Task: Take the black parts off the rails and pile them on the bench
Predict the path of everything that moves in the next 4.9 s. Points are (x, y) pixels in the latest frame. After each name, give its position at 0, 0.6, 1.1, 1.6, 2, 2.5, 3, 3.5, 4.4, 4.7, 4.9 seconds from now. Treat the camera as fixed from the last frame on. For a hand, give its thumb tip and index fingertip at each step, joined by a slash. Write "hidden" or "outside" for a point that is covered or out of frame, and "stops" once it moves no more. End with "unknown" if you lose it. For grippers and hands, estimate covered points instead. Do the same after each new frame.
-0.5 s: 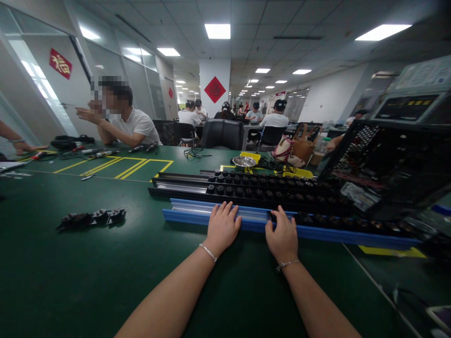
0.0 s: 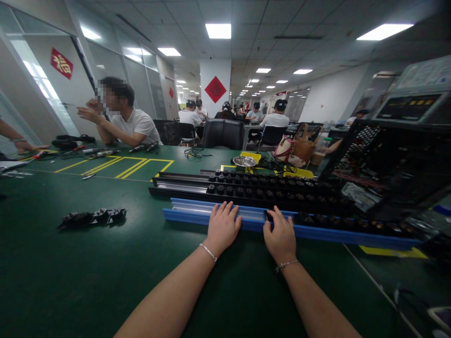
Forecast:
small black plastic part: (270, 217) (265, 215) (262, 215) (265, 214) (263, 214) (258, 213) (256, 214) (253, 213) (243, 211) stops
left hand: (241, 217)/(239, 207) (241, 218)/(241, 209) (238, 225)/(238, 212) (238, 227)/(241, 212) (238, 228)/(243, 213) (237, 228)/(242, 213) (237, 228)/(246, 207) (237, 229)/(249, 209) (239, 230)/(251, 210) (242, 229)/(250, 211) (242, 228)/(248, 212)
right hand: (268, 221)/(267, 212) (266, 223)/(262, 211) (263, 224)/(260, 211) (266, 225)/(269, 211) (266, 226)/(268, 212) (264, 226)/(263, 212) (262, 227)/(260, 212) (259, 228)/(256, 212) (261, 230)/(251, 209) (261, 228)/(254, 209) (265, 230)/(260, 210)

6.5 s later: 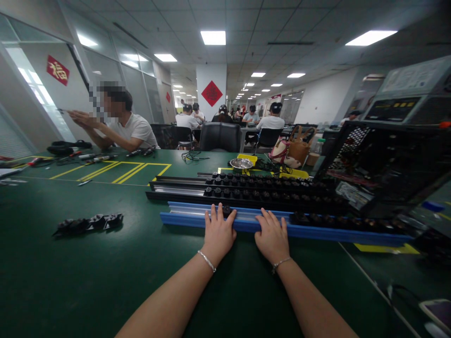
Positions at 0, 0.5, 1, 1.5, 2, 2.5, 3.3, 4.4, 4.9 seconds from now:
small black plastic part: (226, 210) (222, 210) (218, 209) (214, 209) (210, 208) (205, 207) (193, 205) (176, 204) (170, 204)
left hand: (233, 229)/(235, 210) (237, 220)/(231, 209) (229, 216)/(228, 209) (224, 214)/(222, 210) (218, 214)/(218, 210) (212, 211)/(212, 208) (199, 210)/(201, 207) (182, 205)/(183, 206) (178, 204)/(179, 204)

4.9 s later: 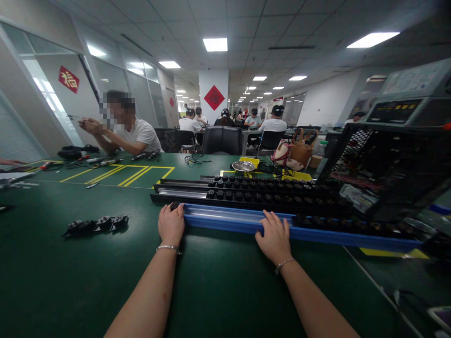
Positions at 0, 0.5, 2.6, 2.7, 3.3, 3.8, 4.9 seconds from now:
small black plastic part: (174, 206) (172, 206) (110, 217) (107, 218) (103, 219) stops
small black plastic part: (298, 221) (298, 221) (298, 221) (298, 221) (298, 221) (287, 223) (283, 224)
left hand: (181, 206)/(182, 207) (180, 206)/(182, 210) (118, 216)/(118, 217) (117, 216)/(117, 216) (115, 215)/(109, 214) (216, 220)/(217, 208) (228, 222)/(225, 218)

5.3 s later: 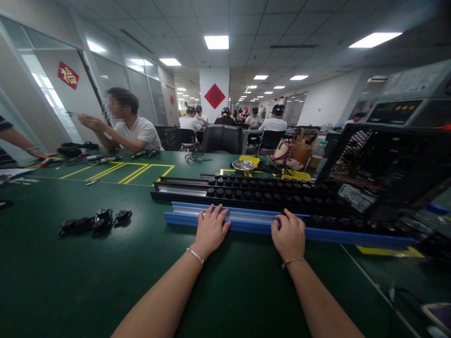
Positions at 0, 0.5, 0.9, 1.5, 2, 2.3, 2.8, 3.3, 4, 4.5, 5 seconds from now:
small black plastic part: (280, 222) (276, 222) (274, 222) (272, 220) (269, 220) (268, 220) (262, 217) (258, 216) (255, 215) (246, 214) (241, 214)
left hand: (229, 222)/(228, 210) (232, 228)/(235, 213) stops
right hand: (276, 220)/(276, 217) (273, 221)/(272, 217) (272, 221)/(270, 216) (269, 222)/(268, 215) (266, 224)/(265, 215) (265, 224)/(264, 215) (261, 226)/(258, 215) (259, 229)/(255, 215) (259, 227)/(259, 215) (256, 231)/(251, 214) (253, 235)/(246, 214)

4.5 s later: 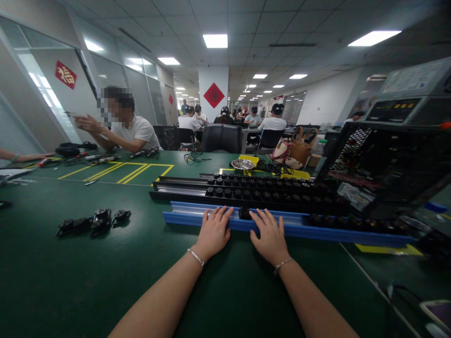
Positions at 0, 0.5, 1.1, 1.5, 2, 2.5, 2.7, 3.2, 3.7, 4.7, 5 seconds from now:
small black plastic part: (245, 213) (239, 213) (237, 212) (237, 212) (233, 212) (228, 210) (227, 210) (223, 211) (219, 210) (213, 209) (211, 209)
left hand: (228, 229)/(233, 209) (234, 235)/(247, 215) (237, 235)/(246, 212) (238, 233)/(248, 213) (236, 232)/(242, 214) (233, 232)/(236, 212) (240, 230)/(236, 212) (238, 223)/(231, 209) (236, 222)/(228, 208) (229, 220)/(221, 209) (224, 217)/(220, 210)

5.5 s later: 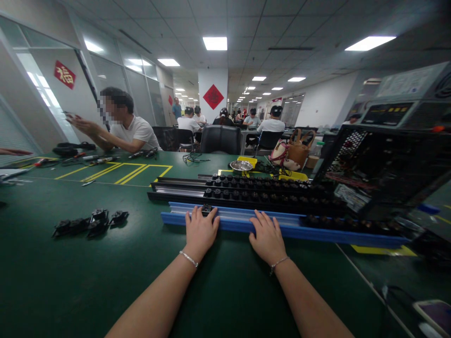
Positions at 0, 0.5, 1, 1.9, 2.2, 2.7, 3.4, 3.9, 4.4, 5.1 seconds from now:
small black plastic part: (206, 209) (205, 209) (201, 208) (195, 208) (192, 207) (188, 207) (182, 206) (178, 206) (174, 205) (169, 205)
left hand: (218, 218)/(215, 208) (219, 219)/(212, 207) (215, 216)/(209, 207) (209, 213)/(202, 205) (206, 212)/(200, 206) (202, 211)/(195, 205) (195, 209)/(190, 205) (188, 209)/(186, 204) (185, 209)/(182, 204) (179, 208)/(178, 203)

